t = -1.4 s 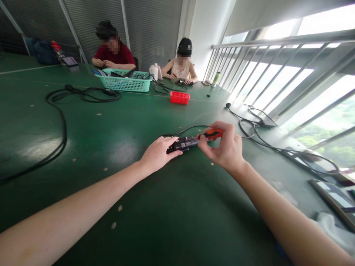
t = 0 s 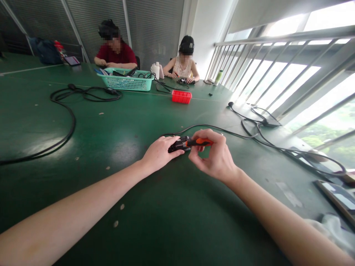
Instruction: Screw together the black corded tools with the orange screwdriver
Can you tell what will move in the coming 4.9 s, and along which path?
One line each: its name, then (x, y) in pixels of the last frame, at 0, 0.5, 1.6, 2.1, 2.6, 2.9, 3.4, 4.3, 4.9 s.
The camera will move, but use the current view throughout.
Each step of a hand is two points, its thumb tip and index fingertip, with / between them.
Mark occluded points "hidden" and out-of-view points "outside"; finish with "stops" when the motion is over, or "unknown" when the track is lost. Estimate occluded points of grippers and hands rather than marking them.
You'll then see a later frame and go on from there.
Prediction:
orange screwdriver: (200, 142) (222, 132) (216, 132) (212, 135) (201, 144) (201, 147) (201, 144) (199, 145) (217, 134)
right hand: (192, 148)/(196, 138) (213, 134)/(223, 126) (208, 132)/(219, 125) (205, 136)/(214, 127) (194, 145)/(201, 141) (193, 147)/(198, 142) (193, 145)/(200, 140) (193, 149)/(198, 140) (210, 134)/(216, 130)

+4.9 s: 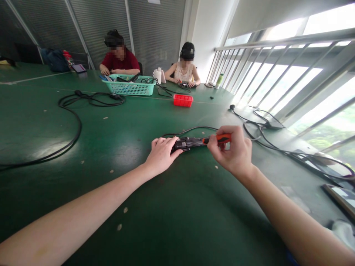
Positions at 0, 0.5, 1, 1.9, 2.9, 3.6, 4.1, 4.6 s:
orange screwdriver: (219, 138) (206, 142) (214, 137) (209, 143) (196, 150) (194, 152) (221, 136) (214, 139)
right hand: (211, 138)/(217, 135) (200, 146)/(207, 134) (206, 139)/(214, 133) (203, 144)/(207, 133) (190, 153)/(192, 148) (191, 154)/(191, 150) (215, 134)/(223, 131) (207, 138)/(214, 135)

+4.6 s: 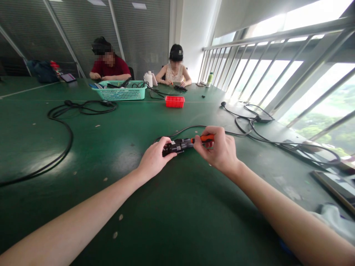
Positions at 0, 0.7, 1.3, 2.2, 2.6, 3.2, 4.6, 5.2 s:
orange screwdriver: (204, 138) (201, 138) (200, 143) (188, 152) (209, 139) (202, 140) (187, 149) (205, 139)
right hand: (197, 138)/(203, 134) (193, 139)/(199, 131) (192, 141)/(197, 138) (183, 154)/(185, 151) (203, 137)/(209, 135) (197, 136)/(201, 133) (185, 152)/(186, 147) (198, 141)/(204, 135)

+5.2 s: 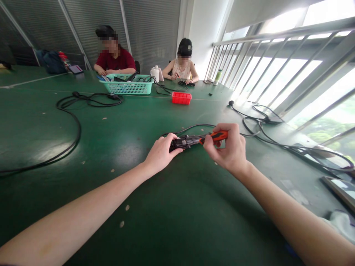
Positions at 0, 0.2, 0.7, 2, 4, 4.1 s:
orange screwdriver: (214, 137) (213, 137) (212, 134) (213, 133) (262, 132) (261, 132)
black corded tool: (194, 141) (193, 142) (194, 141) (194, 141) (265, 143) (266, 143)
left hand: (181, 151)/(178, 142) (181, 151)/(178, 141) (181, 150)/(178, 140) (181, 150)/(179, 140) (204, 174)/(207, 157) (198, 173)/(199, 156)
right hand: (206, 138)/(213, 132) (206, 137)/(213, 131) (203, 136)/(210, 128) (208, 135)/(210, 125) (249, 140)/(258, 135) (248, 140)/(258, 135)

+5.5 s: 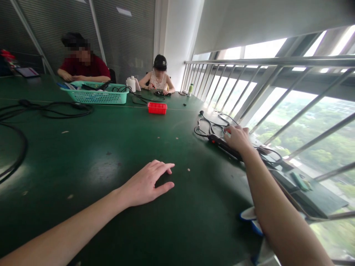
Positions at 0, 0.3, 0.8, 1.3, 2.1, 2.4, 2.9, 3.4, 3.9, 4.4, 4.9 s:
orange screwdriver: (232, 132) (231, 121) (225, 123) (225, 123) (228, 124) (230, 123) (223, 138) (208, 136) (177, 158) (182, 155) (226, 136)
black tool casing half: hidden hidden hidden hidden hidden hidden (223, 145) (209, 146) (161, 156) (170, 150) (202, 146)
left hand: (174, 184)/(175, 168) (174, 185)/(175, 169) (174, 184)/(175, 169) (173, 184)/(175, 169) (173, 184)/(175, 169) (172, 184)/(174, 168) (173, 184)/(175, 169) (168, 172)/(164, 155) (148, 150)/(147, 154) (133, 139)/(137, 147) (154, 165)/(156, 153)
right hand: (222, 133)/(224, 132) (225, 121)/(227, 118) (219, 123)/(222, 122) (220, 123)/(221, 122) (225, 123)/(227, 116) (230, 123)/(226, 120) (215, 144)/(221, 142) (198, 144)/(204, 137) (164, 162)/(167, 156) (171, 159)/(174, 154) (216, 136)/(222, 140)

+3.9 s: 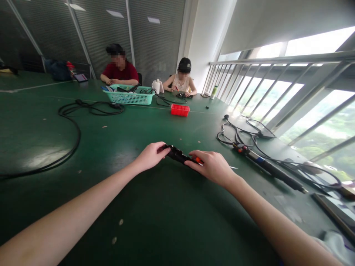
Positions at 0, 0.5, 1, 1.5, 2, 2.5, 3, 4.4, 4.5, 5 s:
orange screwdriver: (200, 160) (205, 158) (257, 144) (250, 145) (251, 144) (237, 146) (229, 149) (251, 150) (252, 150) (219, 160)
black corded tool: (266, 165) (266, 165) (266, 165) (266, 165) (266, 165) (266, 165) (266, 165) (260, 158) (260, 158) (199, 154)
black tool casing half: (182, 157) (191, 152) (226, 152) (226, 152) (226, 152) (226, 152) (224, 149) hidden hidden hidden
left hand: (172, 148)/(170, 153) (160, 137)/(161, 144) (177, 164)/(178, 152) (173, 155)/(168, 149) (169, 157)/(174, 146) (177, 164)/(175, 146) (177, 164)/(179, 150) (184, 171)/(186, 158) (189, 179)/(194, 166) (177, 153)/(180, 146)
right hand: (187, 162)/(189, 158) (193, 160)/(196, 156) (244, 143)/(251, 148) (246, 145)/(250, 149) (247, 143)/(253, 146) (222, 147)/(232, 150) (221, 153)/(226, 150) unknown

